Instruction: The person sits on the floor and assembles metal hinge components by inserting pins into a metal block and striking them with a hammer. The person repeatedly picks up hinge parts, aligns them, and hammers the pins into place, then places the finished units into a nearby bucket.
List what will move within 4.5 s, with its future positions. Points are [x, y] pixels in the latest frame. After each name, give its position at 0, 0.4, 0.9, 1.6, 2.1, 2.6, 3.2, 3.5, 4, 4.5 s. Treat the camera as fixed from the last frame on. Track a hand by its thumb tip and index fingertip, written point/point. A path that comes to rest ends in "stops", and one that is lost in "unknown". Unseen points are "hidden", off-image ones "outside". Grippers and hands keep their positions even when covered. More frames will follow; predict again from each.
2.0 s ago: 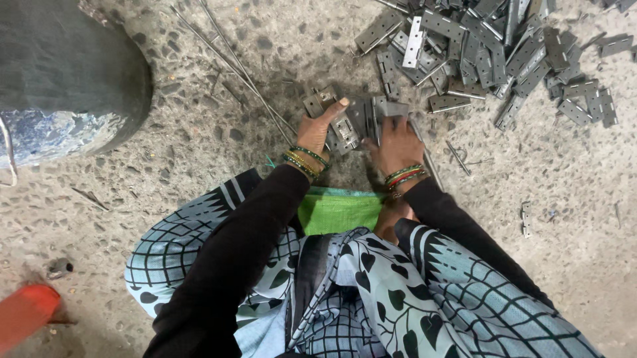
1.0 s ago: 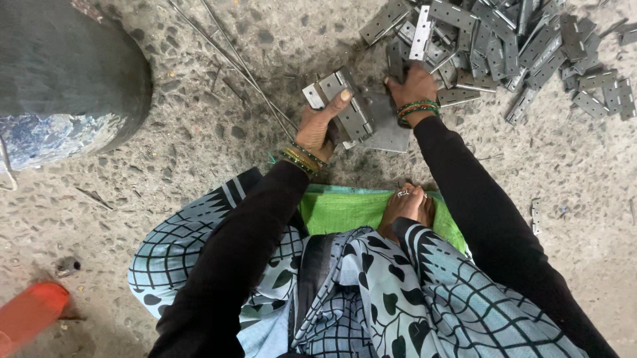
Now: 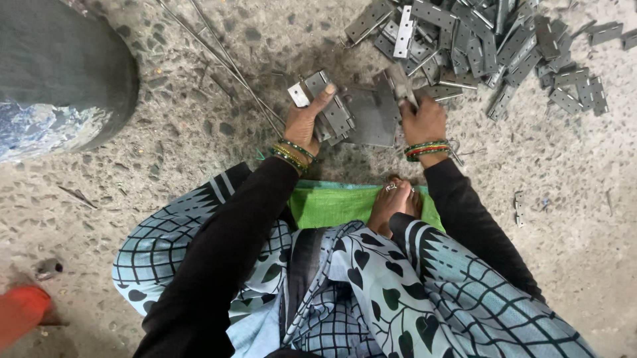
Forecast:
stack of steel hinges: [324, 105] [334, 104] [325, 96] [317, 102] [327, 104] [332, 109] [343, 119] [337, 118] [332, 117] [332, 104]
shiny steel hinge: [404, 32] [413, 28] [414, 79] [375, 115] [387, 115] [348, 102] [371, 98] [380, 95] [352, 110] hidden
left hand: [329, 91]/[328, 88] [333, 94]/[338, 88] [328, 87]/[327, 80] [326, 94]/[323, 87] [333, 94]/[329, 89] [336, 99]/[332, 96] [350, 112]/[345, 98] [345, 107]/[344, 100] [332, 100]/[334, 99] [323, 99]/[340, 97]
right hand: [401, 101]/[410, 95] [399, 57]/[409, 48] [419, 64]/[419, 61] [384, 140]/[390, 119] [402, 124]/[405, 118] [369, 117]/[373, 103] [384, 116]/[384, 105] [394, 104]/[394, 95] [368, 127]/[367, 102] [329, 154]/[330, 127]

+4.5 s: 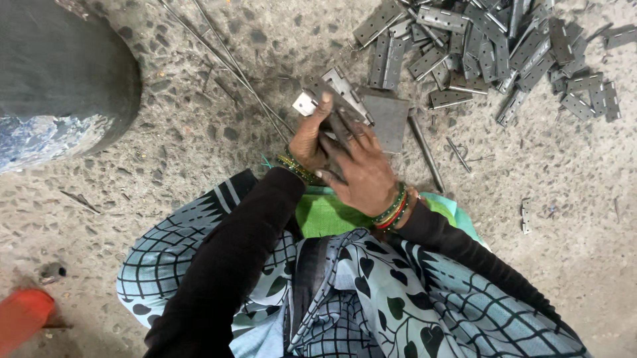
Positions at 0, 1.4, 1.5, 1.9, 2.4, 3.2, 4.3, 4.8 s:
stack of steel hinges: [333, 107] [369, 115] [369, 122] [372, 123] [373, 124] [375, 122] [375, 119] [370, 116]
metal hammer: [425, 149] [425, 149] [425, 149] [440, 135] [396, 124] [414, 89] [416, 103] [405, 117]
left hand: [324, 103]/[341, 100] [385, 135]/[378, 95] [384, 138]/[380, 99] [381, 143]/[380, 107] [380, 144]/[382, 108] [383, 141]/[388, 104] [382, 141]/[386, 104] [377, 138]/[376, 102]
right hand: [329, 158]/[330, 132] [405, 140]/[417, 118] [415, 150]/[428, 131] [436, 154]/[434, 159] [409, 152]/[412, 151] [429, 155]/[417, 155] [437, 160]/[423, 160] [427, 152]/[423, 163]

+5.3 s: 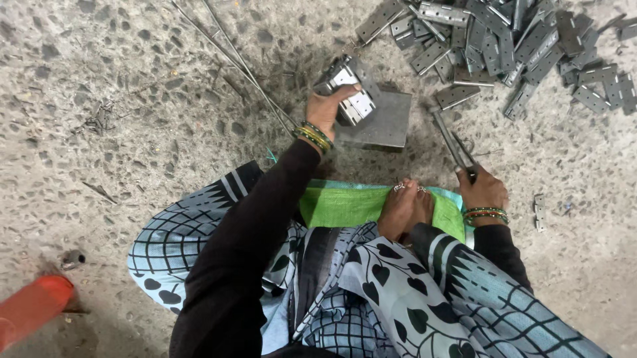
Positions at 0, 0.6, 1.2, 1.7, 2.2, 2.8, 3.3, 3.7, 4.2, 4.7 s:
stack of steel hinges: [347, 92] [242, 79] [237, 110] stops
metal hammer: [450, 142] [443, 126] [455, 153] stops
stack of steel hinges: hidden hidden hidden [479, 94] [391, 110] [356, 124] [361, 121] [343, 125] [347, 122] [344, 128]
grey steel hinge: hidden hidden [443, 125] [443, 125] [443, 125] [442, 120] [528, 42] [392, 121] [378, 134] [373, 121]
left hand: [357, 93]/[350, 85] [266, 92]/[226, 63] [350, 146]/[343, 108] [357, 119]/[341, 97] [363, 119]/[346, 105] [352, 108]/[341, 105] [357, 97]/[373, 102] [348, 102]/[350, 106] [362, 125]/[341, 124] [360, 119]/[338, 114]
right hand: [460, 171]/[471, 175] [441, 138]/[451, 131] [475, 47]/[513, 41] [470, 116]/[475, 108] [387, 136]/[389, 128] [426, 128]/[449, 123] [507, 87]/[533, 62] [392, 141]/[397, 115] [368, 142]/[378, 128] [384, 125]/[380, 128]

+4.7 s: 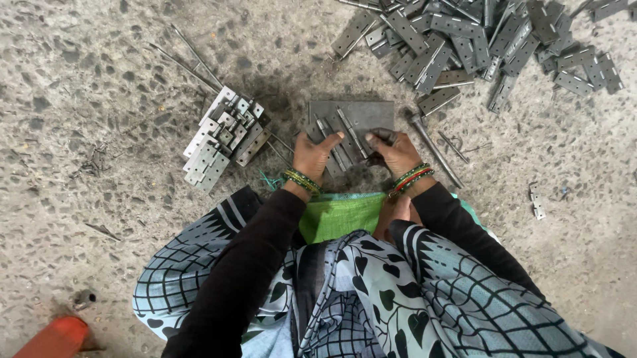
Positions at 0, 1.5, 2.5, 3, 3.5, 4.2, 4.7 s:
stack of steel hinges: [330, 142] [316, 133] [312, 124] stops
grey steel hinge: hidden [378, 69] [378, 69] [378, 69] [381, 60] [380, 64] [406, 99]
left hand: [343, 132]/[323, 130] [332, 120]/[322, 120] [326, 120]/[325, 119] [330, 117]/[329, 115] [322, 114]/[322, 112] [322, 117]/[317, 116] [324, 119]/[323, 117]
right hand: [366, 135]/[364, 138] [378, 126]/[377, 121] [361, 98]/[364, 95] [403, 68]/[417, 67] [372, 81]/[395, 75] [386, 63]/[395, 66] [416, 99]/[399, 95]

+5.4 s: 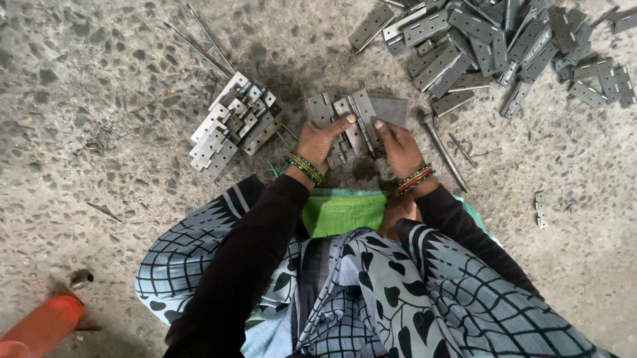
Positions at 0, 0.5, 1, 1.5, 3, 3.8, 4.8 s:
stack of steel hinges: [329, 125] [321, 120] [321, 117] [323, 123] [311, 95] [301, 94] [320, 127]
grey steel hinge: [371, 27] [371, 27] [372, 41] [395, 117] hidden hidden hidden
grey steel hinge: hidden hidden hidden hidden outside outside [391, 128]
left hand: [351, 117]/[334, 117] [338, 112]/[337, 109] [336, 112]/[337, 106] [336, 112]/[331, 110] [308, 96]/[315, 86] [307, 84]/[310, 77] [333, 116]/[328, 109]
right hand: [379, 123]/[375, 122] [363, 80]/[362, 74] [385, 38]/[388, 24] [377, 130]/[384, 106] outside outside [397, 113]/[385, 129]

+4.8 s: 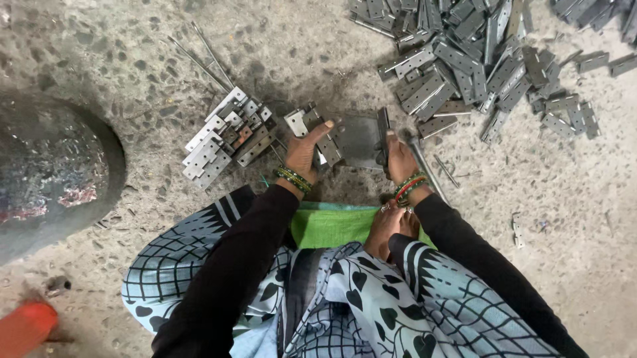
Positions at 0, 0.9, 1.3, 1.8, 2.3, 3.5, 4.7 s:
metal hammer: [427, 169] [427, 169] [427, 169] [427, 169] [427, 169] hidden [423, 135]
stack of steel hinges: [315, 134] [328, 136] [328, 139] [322, 136] [317, 140] [323, 136] [354, 133]
grey steel hinge: [383, 139] [353, 147] hidden hidden hidden hidden hidden
grey steel hinge: hidden hidden hidden [428, 106] [367, 132] [359, 125] hidden
left hand: [328, 124]/[323, 117] [341, 132]/[336, 127] [344, 137]/[341, 132] [340, 131]/[336, 125] [335, 132]/[327, 127] [335, 130]/[334, 130] [366, 152]/[366, 119]
right hand: [391, 125]/[378, 139] [352, 162]/[357, 141] [416, 93]/[447, 85] [439, 96]/[442, 93] [391, 143]/[379, 119] [373, 130]/[371, 127] [428, 153]/[427, 151]

